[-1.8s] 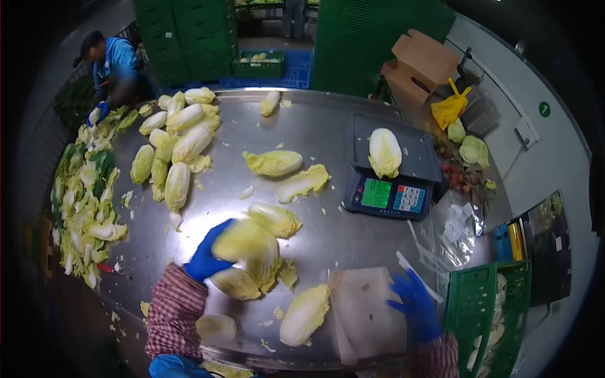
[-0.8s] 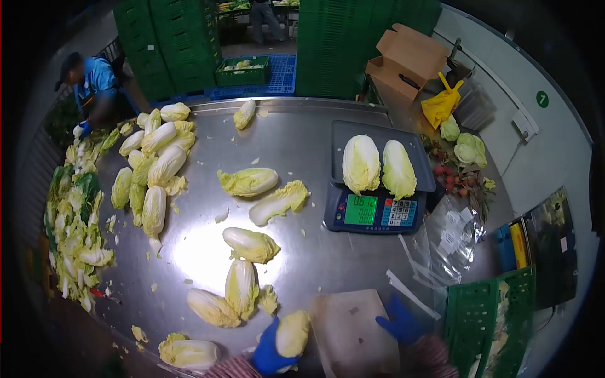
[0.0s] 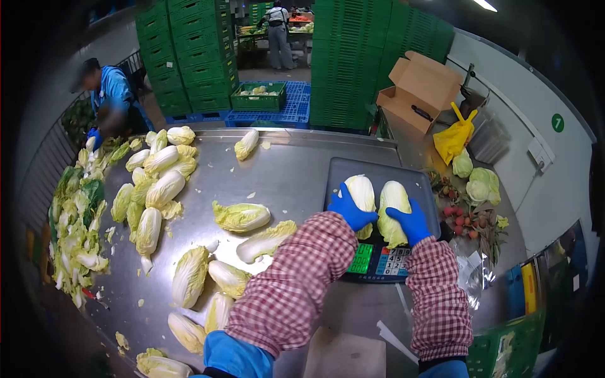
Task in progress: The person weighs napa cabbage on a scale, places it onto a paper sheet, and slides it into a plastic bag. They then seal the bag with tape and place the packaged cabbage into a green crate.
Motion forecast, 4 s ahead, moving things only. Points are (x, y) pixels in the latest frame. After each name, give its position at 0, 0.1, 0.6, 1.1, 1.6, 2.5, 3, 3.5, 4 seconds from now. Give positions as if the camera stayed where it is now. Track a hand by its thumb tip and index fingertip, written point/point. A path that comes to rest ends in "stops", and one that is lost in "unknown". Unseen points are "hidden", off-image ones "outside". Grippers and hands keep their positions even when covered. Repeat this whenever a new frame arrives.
broad pale napa cabbage: (359, 200) (359, 214) outside outside outside outside outside outside outside
slim greenish napa cabbage: (394, 213) (396, 226) outside outside outside outside outside outside hidden
left hand: (373, 210)/(340, 181) (370, 212)/(360, 196) outside outside outside outside outside outside outside
right hand: (389, 209)/(409, 196) (396, 226)/(407, 208) outside (376, 373)/(383, 355) outside outside outside outside outside

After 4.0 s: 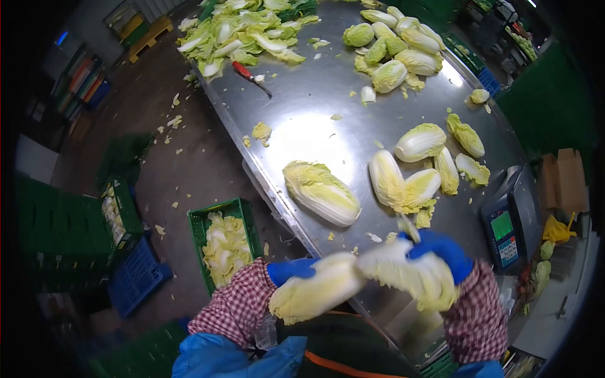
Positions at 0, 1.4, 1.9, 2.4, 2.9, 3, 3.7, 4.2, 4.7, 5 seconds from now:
broad pale napa cabbage: (317, 286) (389, 237) (360, 204) (222, 116) (219, 99) (226, 100) (238, 100) (256, 86) (370, 248) (445, 317)
red-handled knife: (251, 77) (251, 77) (251, 77) (242, 71) (286, 47) (287, 52) (277, 76) (332, 143) (372, 198) (372, 198)
outer cabbage leaf: (411, 272) (465, 184) (284, 34) hidden hidden hidden hidden hidden hidden hidden
left hand: (318, 272)/(342, 262) (377, 249)/(377, 200) (238, 30)/(258, 30) (207, 106)/(224, 111) (198, 91)/(221, 95) (203, 92)/(230, 96) (219, 91)/(240, 86) (227, 74)/(250, 77) (387, 190)/(396, 192) (428, 249)/(424, 224)
right hand: (410, 249)/(397, 243) (397, 244)/(420, 192) (354, 193)/(356, 162) (248, 74)/(234, 75) (268, 52)/(263, 38) (263, 57)/(265, 44) (271, 58)/(261, 54) (348, 171)/(350, 175) (379, 282)/(398, 241) (445, 338)/(454, 320)

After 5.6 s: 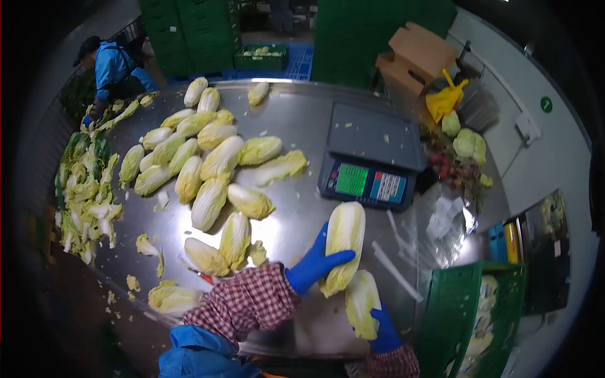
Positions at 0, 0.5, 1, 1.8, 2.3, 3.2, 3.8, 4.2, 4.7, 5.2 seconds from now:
broad pale napa cabbage: (342, 246) (362, 140) (365, 139) (314, 314) (339, 325) (340, 315) (341, 308) (327, 318) (343, 310) (336, 301)
slim greenish napa cabbage: (363, 302) (386, 145) (386, 144) (346, 311) (356, 324) (363, 313) (366, 306) (354, 314) (376, 310) (357, 297)
translucent brownish paper sheet: (331, 317) (331, 317) (331, 317) (331, 317) (344, 300) (359, 354) (356, 303) (340, 307) (366, 323) (370, 287)
clear plastic bag with label: hidden hidden hidden hidden hidden (356, 298) (345, 262) (340, 280) (353, 307) (345, 293)
left hand: (352, 252)/(340, 219) (348, 112)/(331, 109) (379, 137)/(350, 122) (299, 318)/(281, 296) (331, 330)/(325, 303) (331, 303)/(335, 300) (347, 296)/(340, 279) (311, 317)/(299, 307) (310, 324)/(313, 328) (291, 284)/(300, 288)
right hand: (367, 309)/(372, 291) (404, 146)/(403, 142) (388, 150)/(391, 143) (355, 312)/(370, 289) (347, 293)/(352, 290) (369, 365)/(374, 359) (388, 290)/(397, 279) (375, 322)/(373, 317) (409, 331)/(406, 328) (446, 300)/(446, 283)

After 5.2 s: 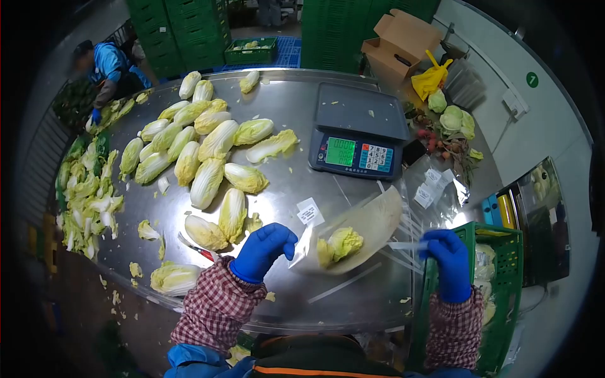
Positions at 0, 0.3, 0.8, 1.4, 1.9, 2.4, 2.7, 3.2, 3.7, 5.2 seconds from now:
broad pale napa cabbage: (327, 251) (327, 249) (358, 235) (321, 254) (318, 257) (318, 257) (320, 255) (298, 315) (299, 316) hidden
slim greenish napa cabbage: (346, 243) (343, 243) (379, 224) (345, 265) (343, 268) (343, 268) (347, 270) (328, 320) (330, 324) hidden
translucent brownish paper sheet: (357, 233) (360, 250) (536, 132) (441, 194) stops
clear plastic bag with label: (336, 246) (331, 248) (371, 233) (332, 268) (328, 272) (329, 275) (331, 270) (309, 313) (313, 318) hidden
left hand: (283, 234)/(291, 239) (317, 281)/(309, 231) (358, 233)/(367, 223) (300, 313)/(297, 310) (290, 319)/(291, 322) (275, 305)/(289, 299) (283, 280)/(289, 275) (267, 299)/(265, 302) (272, 321)/(286, 304) (336, 283)/(340, 270)
right hand: (436, 248)/(435, 232) (379, 275)/(366, 260) (584, 212)/(584, 189) (357, 270)/(361, 260) (294, 332)/(297, 331) (381, 331)/(382, 328) (375, 300)/(376, 293) (373, 316)/(370, 319) (351, 327)/(355, 308) (469, 308)/(462, 302)

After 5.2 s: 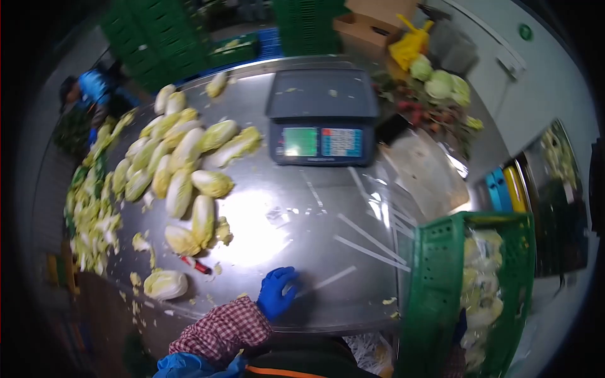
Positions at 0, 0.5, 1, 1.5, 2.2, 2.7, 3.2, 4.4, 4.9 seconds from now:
yellow-tipped napa cabbage: (179, 194) (179, 194) (171, 189) (264, 160) (310, 94) (310, 94) (310, 94) (236, 260) (245, 259)
plump white napa cabbage: (186, 149) (186, 149) (186, 149) (185, 148) (194, 188) (203, 234) (257, 243) (285, 94) (285, 94)
translucent brownish paper sheet: (425, 173) (408, 167) (244, 229) (171, 235) (171, 235) (171, 235) (193, 254) (234, 260) (237, 260)
left hand: (294, 287)/(296, 274) (217, 270)/(205, 253) (173, 207)/(163, 191) (182, 170)/(171, 146) (159, 198)/(166, 172) (178, 252)/(172, 212) (167, 224)/(164, 195) (220, 296)/(219, 289) (244, 263)/(242, 253)
right hand: (468, 310)/(461, 301) (422, 176)/(428, 170) (275, 270)/(288, 243) (255, 156)/(271, 158) (173, 207)/(208, 172) (177, 256)/(210, 213) (260, 226)/(250, 227) (250, 278)/(249, 242) (244, 270)/(244, 236)

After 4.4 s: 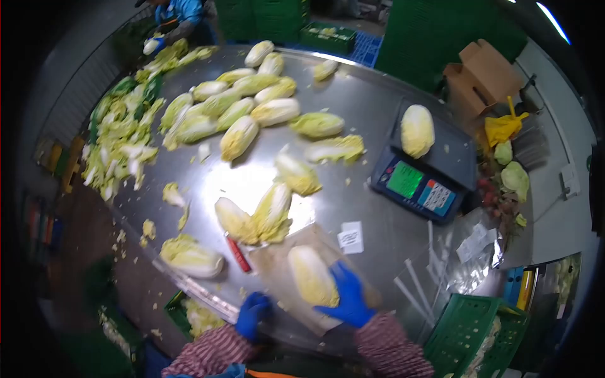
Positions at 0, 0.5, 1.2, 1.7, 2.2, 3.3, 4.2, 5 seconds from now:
yellow-tipped napa cabbage: (313, 276) (312, 273) (352, 344) (358, 321) (341, 309) (400, 307) (354, 299) (358, 302)
translucent brownish paper sheet: (312, 277) (310, 275) (350, 343) (359, 322) (344, 320) (573, 277) (409, 249) (409, 249)
clear plastic bag with label: hidden hidden (351, 298) (373, 281) (356, 298) (405, 321) (340, 310) (349, 316)
left hand: (264, 299)/(264, 290) (312, 278)/(305, 263) (344, 307)/(346, 303) (369, 291)/(376, 284) (323, 301)/(323, 297) (374, 316)/(385, 315) (288, 342)/(284, 347) (292, 309)/(302, 310)
right hand: (322, 300)/(338, 265) (312, 286)/(327, 252) (335, 368)/(373, 342) (369, 322)/(402, 319) (366, 331)/(362, 327) unknown

